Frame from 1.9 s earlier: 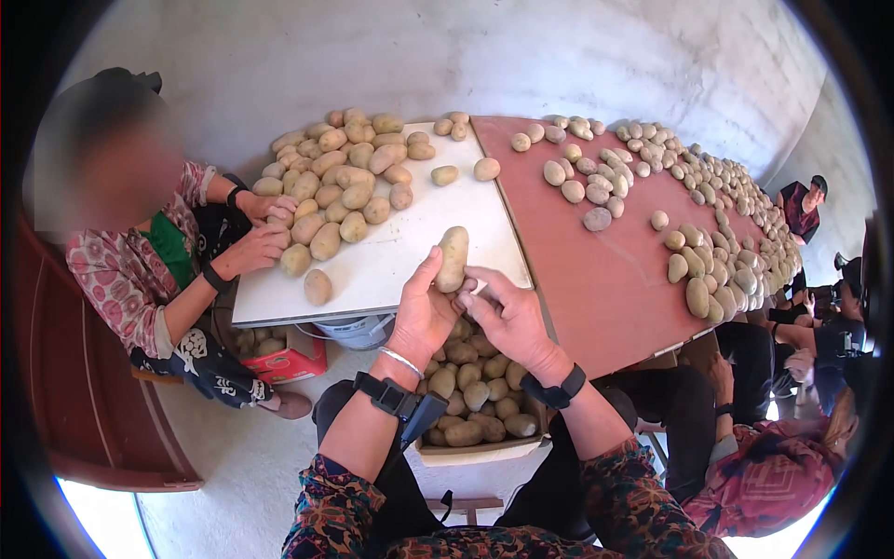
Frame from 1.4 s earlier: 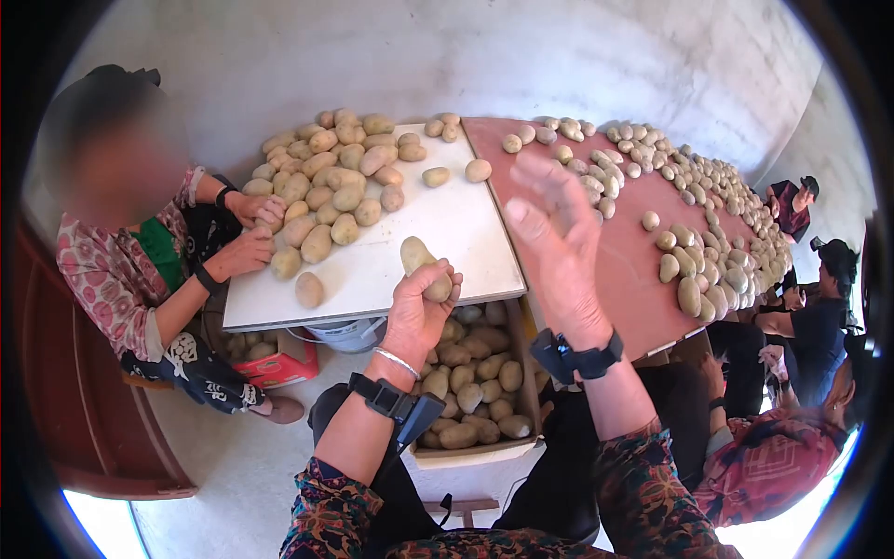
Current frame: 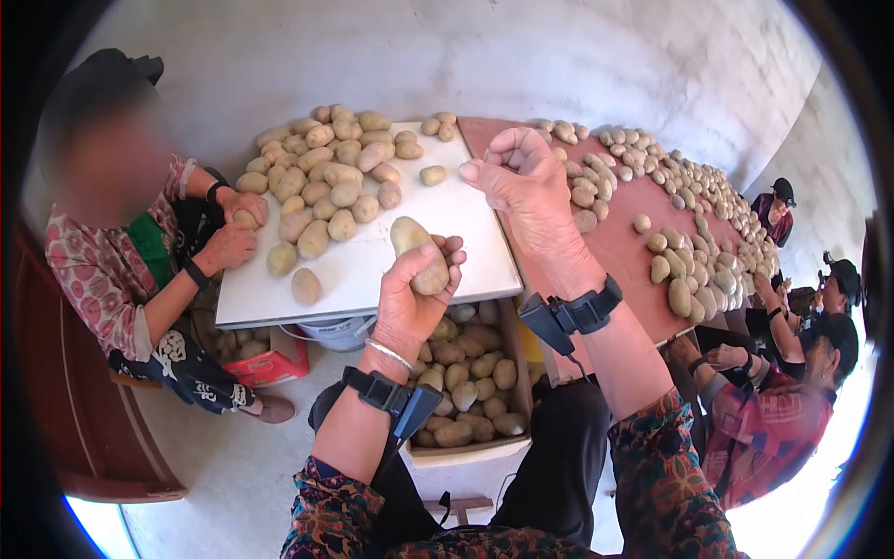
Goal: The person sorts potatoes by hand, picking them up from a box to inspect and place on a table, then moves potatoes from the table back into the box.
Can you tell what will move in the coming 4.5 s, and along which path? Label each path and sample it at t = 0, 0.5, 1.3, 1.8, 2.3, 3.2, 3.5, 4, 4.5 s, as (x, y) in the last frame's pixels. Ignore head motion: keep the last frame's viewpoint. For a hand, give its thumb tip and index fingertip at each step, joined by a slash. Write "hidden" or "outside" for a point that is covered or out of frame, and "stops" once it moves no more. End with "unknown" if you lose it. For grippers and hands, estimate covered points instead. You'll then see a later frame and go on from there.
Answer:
large oblong potato: (419, 256) (429, 247) (402, 252) (412, 264) (424, 273) (437, 279) (439, 292) (457, 257) (471, 250)
left hand: (425, 246)/(440, 240) (423, 237)/(438, 222) (400, 234)/(409, 230) (405, 238)/(417, 237) (419, 251)/(429, 249) (455, 276)/(455, 252) (464, 309)/(466, 251) (411, 243)/(445, 229) (440, 265)/(443, 255)
right hand: (462, 172)/(485, 143) (468, 266)/(472, 223) (469, 349)/(472, 340) (466, 400)/(469, 391) (502, 326)/(504, 306) (472, 321)/(478, 254) (465, 324)/(467, 249) (462, 287)/(468, 256) (450, 270)/(462, 245)

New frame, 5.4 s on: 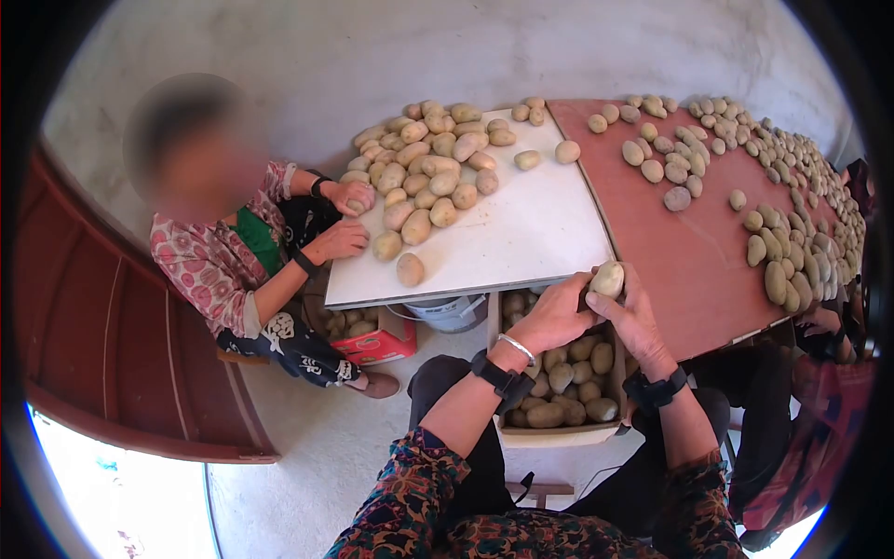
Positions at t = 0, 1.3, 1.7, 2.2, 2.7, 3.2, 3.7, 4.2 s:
large oblong potato: (606, 284) (573, 265) (575, 270) (570, 275) (608, 255) (595, 264) (574, 350) (574, 350)
left hand: (597, 314)/(596, 281) (588, 285)/(568, 271) (597, 301)/(583, 279) (578, 293)/(551, 251) (552, 266)/(544, 271) (579, 273)/(568, 236) (552, 263)/(523, 231) (574, 293)/(579, 257)
right hand: (591, 297)/(603, 272) (567, 287)/(576, 237) (562, 289)/(572, 246) (561, 296)/(567, 270) (618, 260)/(604, 244) (600, 277)/(604, 263) (611, 229)/(625, 195) (468, 179)/(443, 151)

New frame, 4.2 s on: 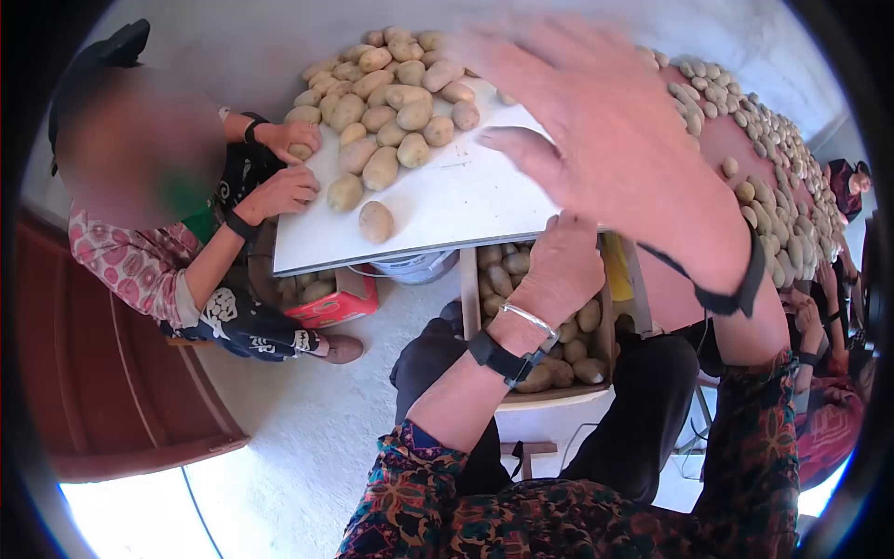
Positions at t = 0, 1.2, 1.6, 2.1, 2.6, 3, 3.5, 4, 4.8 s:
small round tan potato: (559, 90) (559, 90) (559, 90) (555, 105) (551, 103) (547, 107) (567, 119) (619, 229) (628, 326)
left hand: (581, 255)/(587, 213) (625, 269)/(629, 223) (612, 252)/(616, 210) (614, 243)/(618, 206) (613, 240)/(616, 205) unknown
right hand: (509, 109)/(477, 59) (594, 53)/(586, 40) (573, 104)/(565, 86) (560, 118)/(547, 104) (558, 112)/(546, 100) (556, 118)/(544, 103) (575, 132)/(565, 117) (627, 247)/(633, 225) (639, 340)/(630, 318)

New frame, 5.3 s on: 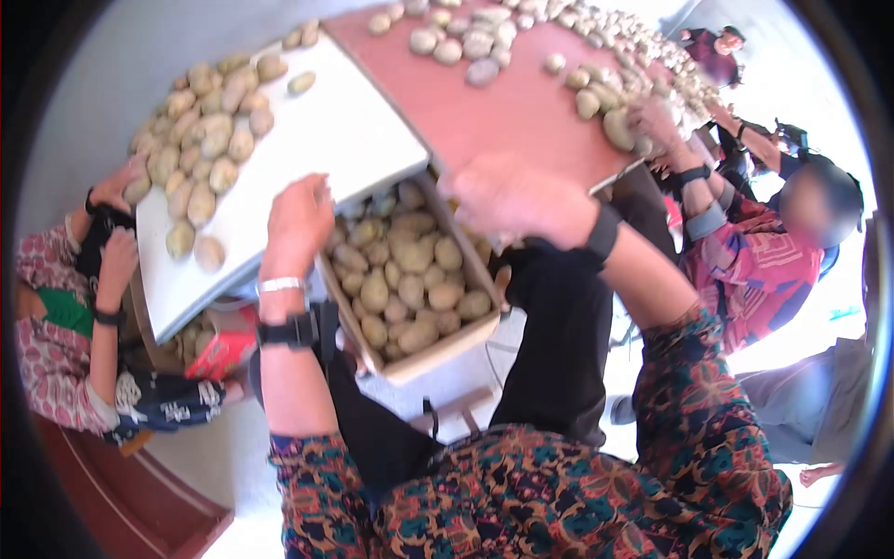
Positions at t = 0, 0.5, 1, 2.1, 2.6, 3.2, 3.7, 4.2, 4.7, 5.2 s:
left hand: (327, 192)/(322, 178) (354, 211)/(352, 178) (361, 218)/(357, 190) (353, 187)/(351, 188) (340, 202)/(345, 194) (345, 212)/(346, 203) (358, 221)/(361, 211) (379, 234)/(380, 224) (371, 227)/(372, 212) (376, 233)/(375, 224)
right hand: (467, 208)/(465, 197) (436, 162)/(434, 155) (439, 162)/(438, 156) (417, 171)/(431, 152) (418, 167)/(433, 146) (420, 159)/(443, 146) (415, 164)/(432, 146) (421, 162)/(438, 150) (421, 161)/(436, 149) (428, 165)/(442, 152)

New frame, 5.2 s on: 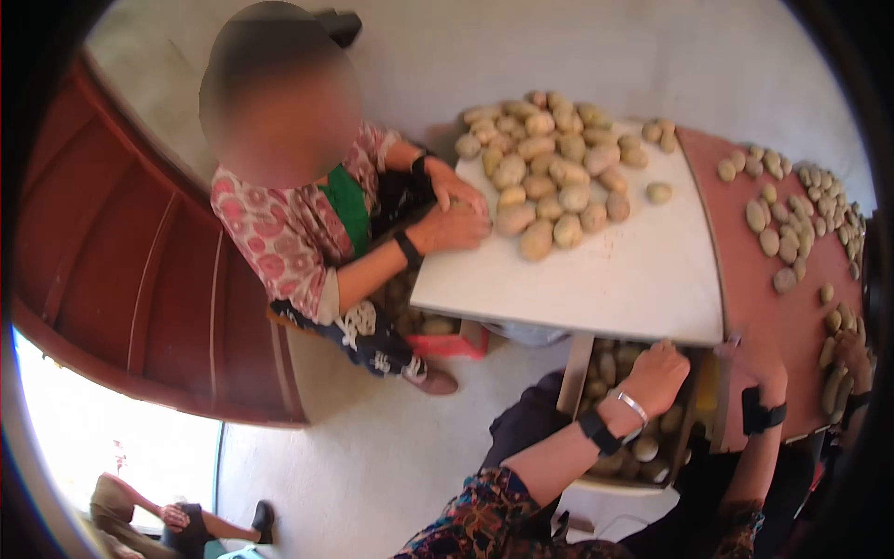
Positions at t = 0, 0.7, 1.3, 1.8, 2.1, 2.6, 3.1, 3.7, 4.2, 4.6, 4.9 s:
small oval yellow-green potato: (659, 193) (659, 193) (659, 193) (659, 193) (659, 193) (659, 193) (659, 193) (663, 223) (675, 323) (696, 334) (706, 330)
left hand: (664, 381)/(668, 374) (663, 392)/(666, 382) (661, 389)/(664, 382) (661, 393)/(664, 389) (677, 365)/(675, 351) (671, 282)/(670, 260) (670, 213)/(675, 188) (673, 236)/(681, 220) (702, 315)/(712, 332) (712, 330)/(719, 326) (722, 333)/(725, 317)
right hand: (724, 354)/(736, 349) (723, 351)/(734, 346) (724, 346)/(735, 341) (721, 344)/(729, 337) (725, 344)/(735, 340) (733, 345)/(741, 343) (727, 352)/(735, 349) (727, 369)/(735, 364) (739, 354)/(738, 349) (735, 359)/(727, 339) (740, 352)/(737, 330)

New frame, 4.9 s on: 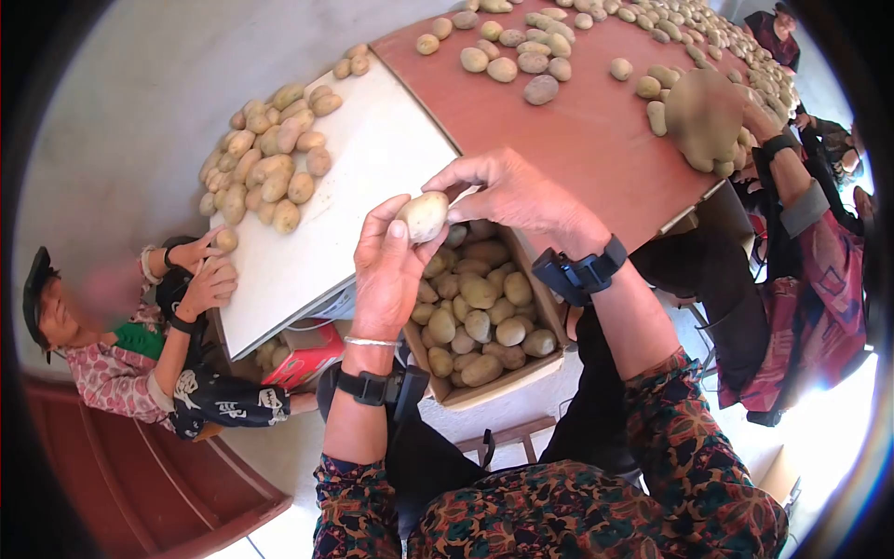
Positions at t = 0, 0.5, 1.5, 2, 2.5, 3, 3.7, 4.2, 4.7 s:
small oval yellow-green potato: (423, 217) (408, 216) (403, 241) (417, 248) (401, 251) (421, 249) (404, 256) (413, 254) (422, 265)
left hand: (397, 220)/(408, 195) (386, 214)/(407, 194) (434, 240)/(430, 228) (476, 257)/(459, 248) (438, 252)/(428, 231) (464, 264)/(457, 244) (453, 270)/(449, 269) (471, 250)/(443, 221) (442, 289)/(429, 263)
right hand: (446, 218)/(428, 198) (437, 214)/(426, 189) (419, 218)/(427, 227) (424, 237)/(440, 229) (429, 245)/(439, 237) (446, 276)/(431, 248) (443, 274)/(450, 257) (440, 227)/(459, 221) (442, 204)/(447, 206)

